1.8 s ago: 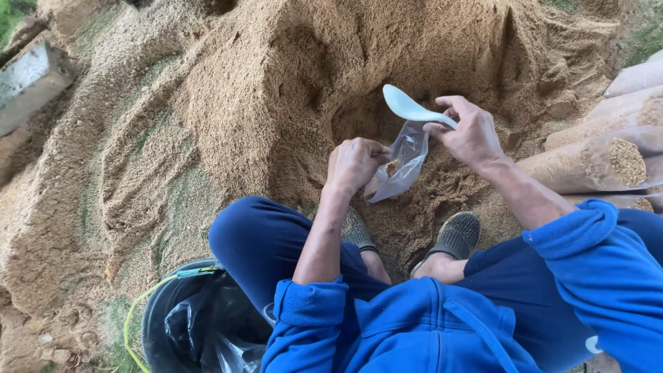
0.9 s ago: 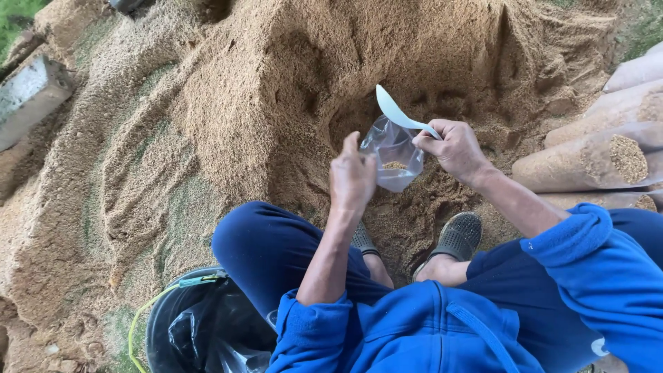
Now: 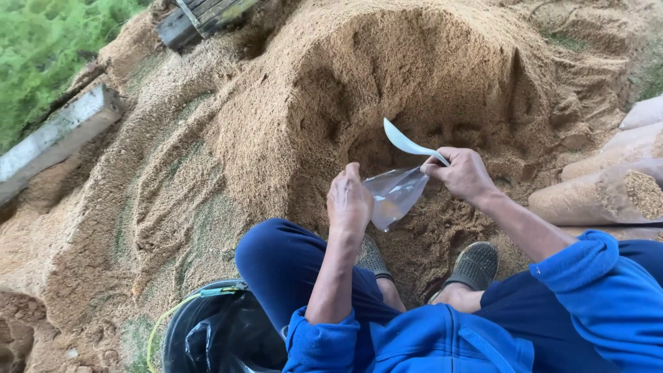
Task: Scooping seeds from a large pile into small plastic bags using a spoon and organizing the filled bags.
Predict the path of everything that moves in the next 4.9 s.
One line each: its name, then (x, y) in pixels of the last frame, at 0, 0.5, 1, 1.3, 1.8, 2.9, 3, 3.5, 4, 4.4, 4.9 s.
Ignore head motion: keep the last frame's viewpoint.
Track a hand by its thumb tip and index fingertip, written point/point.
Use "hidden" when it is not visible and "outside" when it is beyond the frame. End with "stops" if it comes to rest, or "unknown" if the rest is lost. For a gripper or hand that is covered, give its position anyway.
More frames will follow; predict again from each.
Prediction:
pale blue plastic spoon: (407, 143) (460, 119) (465, 140) (421, 153) (417, 138) (404, 142) (412, 134) (436, 189) (383, 205) (382, 184) (434, 149)
small clear plastic bag: (393, 196) (394, 185) (401, 172) (385, 161) (387, 162) (399, 163) (396, 165) (354, 138) (284, 138) (295, 137) (383, 161)
left hand: (357, 188)/(361, 170) (359, 178)/(360, 173) (372, 183)/(384, 177) (377, 177)/(369, 164) (380, 181)/(375, 158) (390, 179)/(381, 155) (386, 177)/(381, 157) (340, 161)/(334, 137) (286, 162)/(269, 139) (294, 166)/(280, 144) (370, 181)/(371, 152)
right hand: (424, 169)/(423, 171) (470, 141)/(469, 139) (472, 155)/(471, 150) (422, 154)/(419, 149) (432, 146)/(429, 138) (436, 148)/(427, 142) (447, 140)/(440, 134) (457, 191)/(454, 194) (397, 207)/(392, 207) (387, 188)/(385, 182) (443, 159)/(441, 147)

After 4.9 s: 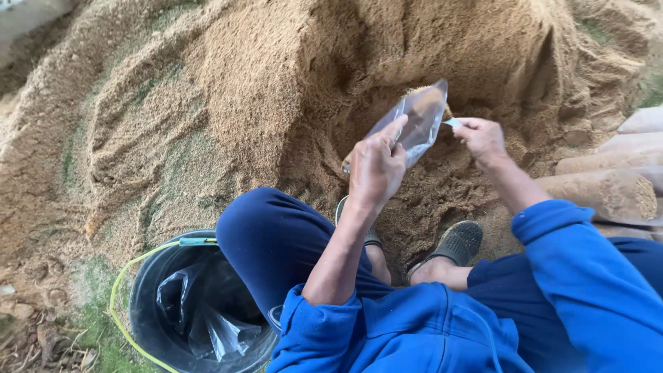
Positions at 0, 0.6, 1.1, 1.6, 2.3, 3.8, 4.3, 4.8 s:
pale blue plastic spoon: (448, 120) (482, 115) (460, 141) (439, 134) (454, 112) (377, 154) (384, 184) (368, 182)
small clear plastic bag: (416, 126) (429, 157) (432, 162) (431, 157) (406, 115) (336, 84) (332, 82) (346, 91)
left hand: (396, 147)/(404, 114) (409, 169)/(408, 137) (414, 164)/(420, 144) (409, 167)/(420, 145) (381, 142)/(386, 104) (314, 121)/(302, 85) (313, 123)/(306, 82) (324, 128)/(319, 88)
right hand: (455, 133)/(456, 120) (510, 127)/(503, 116) (488, 149)/(480, 143) (474, 135)/(476, 141) (462, 139)/(468, 132) (397, 163)/(397, 165) (406, 182)/(406, 181) (392, 180)/(391, 177)

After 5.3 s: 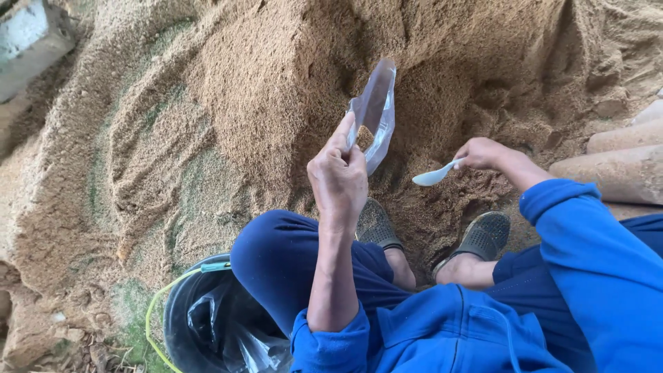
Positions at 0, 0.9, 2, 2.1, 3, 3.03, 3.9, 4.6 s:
pale blue plastic spoon: (435, 175) (454, 121) (462, 80) (469, 76) (455, 75) (458, 79) hidden (476, 73)
small clear plastic bag: (375, 117) (415, 136) (422, 147) (421, 147) (414, 145) (415, 144) (424, 137) (416, 145)
left hand: (353, 152)/(349, 113) (393, 164)/(399, 143) (409, 167)/(400, 135) (412, 166)/(399, 133) (403, 165)/(392, 138) (403, 165)/(392, 138) (409, 156)/(405, 137) (409, 161)/(397, 135)
right hand: (456, 168)/(453, 162) (468, 125)/(463, 128) (484, 90)/(482, 85) (493, 88)/(490, 83) (482, 101)/(483, 95) (483, 104)/(483, 98) (425, 123)/(423, 116) (499, 89)/(493, 77)

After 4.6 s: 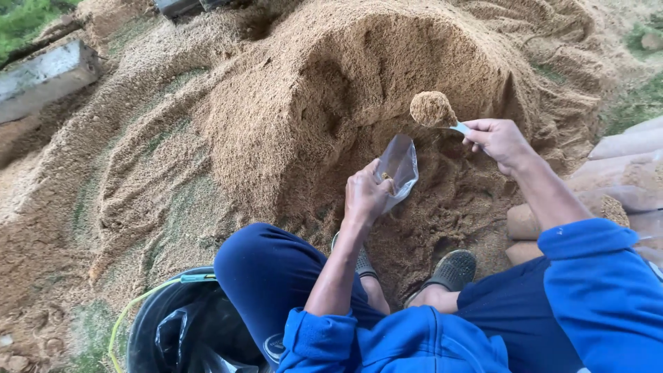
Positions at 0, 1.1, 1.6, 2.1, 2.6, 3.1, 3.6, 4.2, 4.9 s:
pale blue plastic spoon: (446, 119) (458, 159) (432, 156) (404, 152) (439, 125) (413, 150) (445, 154) (434, 146) (419, 136)
small clear plastic bag: (398, 172) (404, 168) (407, 162) (405, 166) (400, 171) (400, 183) (397, 172) (406, 167) (395, 166)
right hand: (465, 132)/(460, 124) (470, 178)/(465, 173) (406, 176)/(404, 176) (417, 167)/(415, 161) (461, 140)/(454, 130) (448, 162)/(442, 159) (461, 170)/(454, 165) (397, 174)/(394, 173) (435, 153)/(431, 143)

